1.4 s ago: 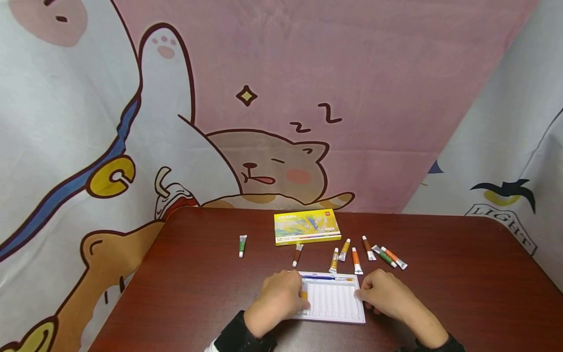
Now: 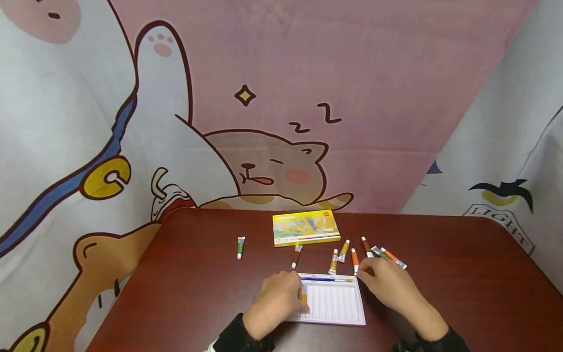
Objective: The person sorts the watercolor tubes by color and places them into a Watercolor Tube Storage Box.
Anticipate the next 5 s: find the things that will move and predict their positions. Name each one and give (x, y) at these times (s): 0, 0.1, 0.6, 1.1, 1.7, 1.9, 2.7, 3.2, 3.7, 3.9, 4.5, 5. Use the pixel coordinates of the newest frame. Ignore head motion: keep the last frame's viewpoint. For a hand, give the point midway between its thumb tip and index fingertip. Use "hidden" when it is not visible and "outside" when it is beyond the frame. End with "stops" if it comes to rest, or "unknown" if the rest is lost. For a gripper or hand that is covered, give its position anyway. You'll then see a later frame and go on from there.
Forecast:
yellow watercolor tube: (344, 250) (344, 250) (343, 252) (347, 246) (331, 262) (326, 267) (317, 267) (312, 285) (308, 296) (309, 299) stops
left hand: (304, 312) (303, 312) (304, 312) (306, 310) (323, 278) (323, 275) (319, 271) (315, 285) (305, 298) stops
right hand: (358, 278) (354, 267) (345, 254) (353, 252) (332, 273) (325, 281) (341, 271) (364, 297) stops

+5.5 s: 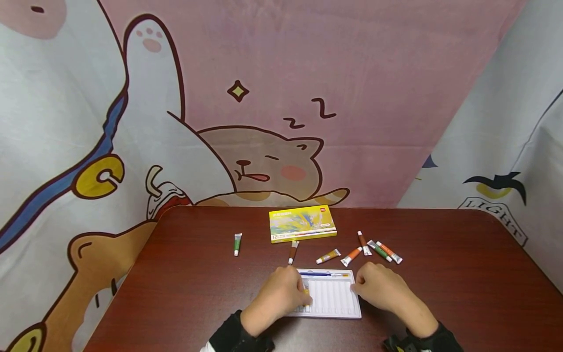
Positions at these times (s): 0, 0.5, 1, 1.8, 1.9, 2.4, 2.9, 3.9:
yellow watercolor tube: (328, 256) (328, 256) (328, 256) (328, 256) (328, 256) (328, 258) (330, 249) (316, 273)
left hand: (305, 305) (304, 306) (304, 306) (304, 307) (304, 307) (305, 307) (304, 285) (315, 285)
right hand: (357, 295) (357, 294) (356, 294) (346, 267) (340, 263) (332, 263) (333, 257) (330, 270)

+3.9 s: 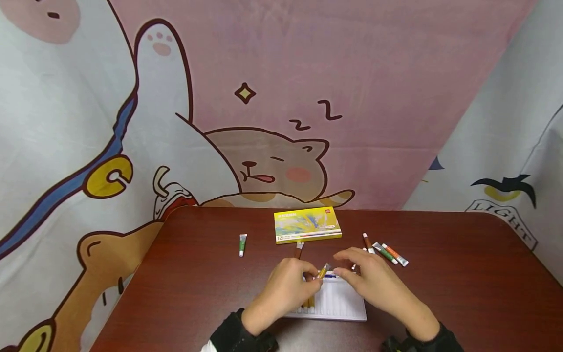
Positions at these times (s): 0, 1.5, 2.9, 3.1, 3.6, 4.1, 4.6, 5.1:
yellow watercolor tube: (321, 274) (318, 293) stops
left hand: (320, 286) (310, 303) (314, 307) (315, 307) (315, 307) (290, 267) (244, 247) (240, 256)
right hand: (335, 271) (361, 291) (363, 301) stops

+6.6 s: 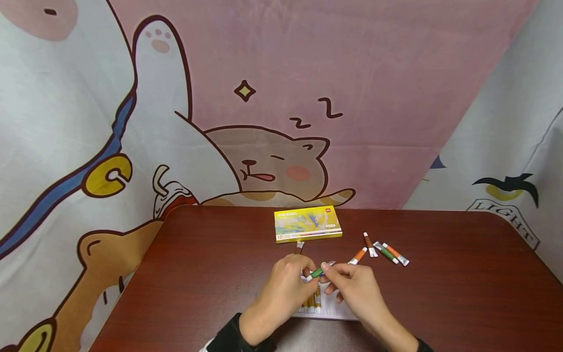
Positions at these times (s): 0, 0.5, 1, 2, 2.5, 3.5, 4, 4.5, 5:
green watercolor tube: (319, 272) (327, 275) (326, 284) (324, 297) stops
left hand: (315, 281) (285, 278) (280, 294) (281, 298) stops
right hand: (321, 274) (329, 277) (328, 285) (327, 300) (325, 305) (327, 309) stops

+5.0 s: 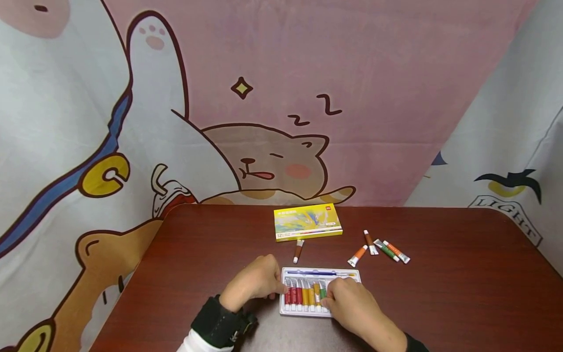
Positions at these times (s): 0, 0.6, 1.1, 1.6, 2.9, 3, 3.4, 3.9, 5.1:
green watercolor tube: (386, 250) (386, 250) (386, 250) (386, 250) (386, 250) (386, 250) (386, 250) (385, 249) (355, 261)
right hand: (325, 309) (326, 309) (327, 311) (326, 311) (326, 311) (326, 309) (354, 261) (386, 255) (358, 271)

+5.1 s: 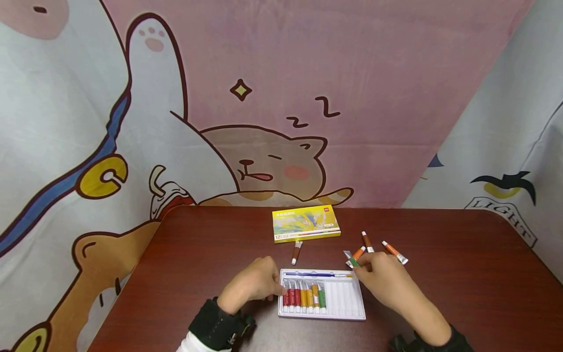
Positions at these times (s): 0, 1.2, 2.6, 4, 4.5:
green watercolor tube: (354, 262) (328, 296) stops
right hand: (356, 272) (330, 312) (330, 312) (390, 248) (397, 257)

